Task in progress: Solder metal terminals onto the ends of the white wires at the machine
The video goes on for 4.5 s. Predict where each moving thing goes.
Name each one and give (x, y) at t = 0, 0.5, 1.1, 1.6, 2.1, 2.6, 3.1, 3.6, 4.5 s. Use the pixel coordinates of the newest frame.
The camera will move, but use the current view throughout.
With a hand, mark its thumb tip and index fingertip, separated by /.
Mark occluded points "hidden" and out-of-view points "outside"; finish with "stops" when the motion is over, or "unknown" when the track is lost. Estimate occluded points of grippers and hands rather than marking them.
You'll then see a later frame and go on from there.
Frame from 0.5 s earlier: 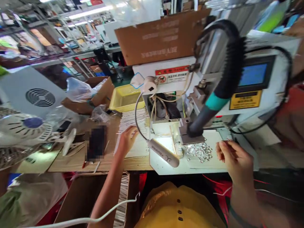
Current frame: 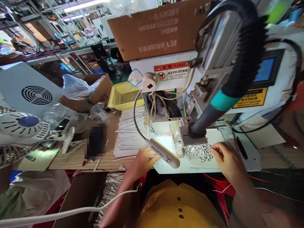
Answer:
white wire: (154, 156) (171, 151) (171, 148) (172, 149) (172, 151) (135, 153) hidden hidden hidden
white wire: hidden hidden hidden hidden hidden hidden (135, 137) (151, 139) (171, 149)
left hand: (158, 155)/(158, 162) (168, 151)/(174, 156) (174, 146)/(178, 154) unknown
right hand: (211, 148)/(212, 150) (193, 151)/(193, 153) (181, 147)/(187, 155) (181, 148)/(187, 154) (185, 152)/(186, 159) (209, 150)/(210, 150) (214, 149)/(212, 147) (193, 150)/(193, 154) (181, 147)/(186, 155)

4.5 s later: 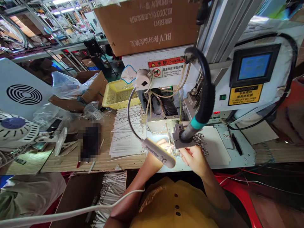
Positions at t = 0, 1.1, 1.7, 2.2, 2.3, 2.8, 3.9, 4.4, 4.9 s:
white wire: (168, 148) (131, 148) hidden hidden hidden hidden hidden hidden hidden
white wire: hidden hidden (131, 134) (169, 149) (168, 147) (168, 147) (157, 152) (134, 146) (135, 145)
small metal terminal: hidden hidden hidden hidden hidden hidden hidden (171, 176) (177, 174)
left hand: (170, 146)/(171, 155) (131, 151)/(134, 147) (136, 137)/(139, 138) (165, 148)/(169, 156) (169, 148)/(171, 155) (172, 146)/(170, 155) (154, 155)/(156, 159) (129, 154)/(133, 148) (132, 151)/(134, 150)
right hand: (178, 146)/(183, 153) (209, 146)/(210, 145) (212, 146)/(212, 141) (182, 146)/(183, 153) (180, 145)/(183, 153) (178, 146)/(183, 154) (181, 152)/(184, 160) (171, 176)/(178, 189) unknown

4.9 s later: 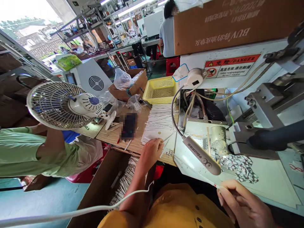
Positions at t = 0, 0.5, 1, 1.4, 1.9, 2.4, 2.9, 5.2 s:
white wire: hidden hidden hidden hidden hidden (162, 123) (184, 154) (164, 138)
small metal terminal: (211, 182) (218, 183) (219, 184) (214, 184) (203, 181) (250, 178) (252, 169) hidden
left hand: (163, 144)/(164, 143) (164, 140)/(163, 139) (150, 133)/(153, 132) (160, 136)/(164, 132) (159, 144)/(163, 142) (164, 123)/(165, 123) (182, 153)/(181, 161) (168, 141)/(172, 139)

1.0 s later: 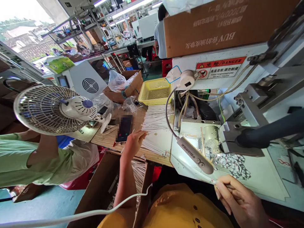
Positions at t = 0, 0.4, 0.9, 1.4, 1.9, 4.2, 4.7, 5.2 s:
white wire: hidden hidden hidden (158, 124) (180, 154) (160, 139) (157, 152) hidden
small metal terminal: (214, 182) (209, 183) (199, 181) (243, 175) (245, 167) hidden hidden hidden
left hand: (146, 134)/(149, 133) (156, 138)/(160, 133) (155, 145)/(159, 143) (160, 124)/(161, 124) (178, 153)/(177, 161) (164, 143)/(168, 140) (161, 154)/(161, 148) (159, 126)/(160, 126)
right hand: (217, 182)/(220, 197) (210, 181)/(215, 198) (201, 182)/(200, 189) (242, 178)/(241, 182) (250, 171)/(248, 170) (238, 161)/(239, 162) unknown

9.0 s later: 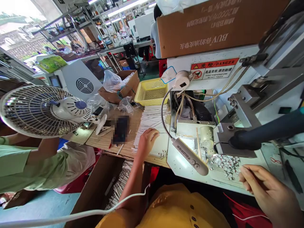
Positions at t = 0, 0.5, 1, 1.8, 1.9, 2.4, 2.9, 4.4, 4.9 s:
white wire: (157, 133) (168, 138) (194, 152) (193, 151) (194, 152) (154, 147) hidden hidden hidden
left hand: (159, 135)/(160, 135) (166, 139)/(173, 140) (195, 150)/(198, 158) (197, 151)/(197, 162) (190, 152)/(195, 161) (153, 146)/(155, 145) (155, 131)/(157, 131) unknown
right hand: (242, 170)/(241, 172) (219, 162)/(217, 167) (207, 153)/(212, 164) (206, 153)/(210, 163) (208, 156)/(210, 165) (240, 166)/(239, 165) (238, 166)/(239, 164) (206, 153)/(211, 164) (207, 154)/(210, 162)

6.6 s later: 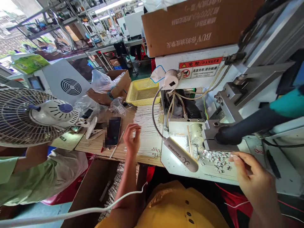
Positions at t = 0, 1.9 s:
white wire: (143, 130) (158, 143)
left hand: (140, 128)/(142, 127) (161, 146)/(167, 145)
right hand: (236, 157)/(232, 154) (209, 162)/(206, 167)

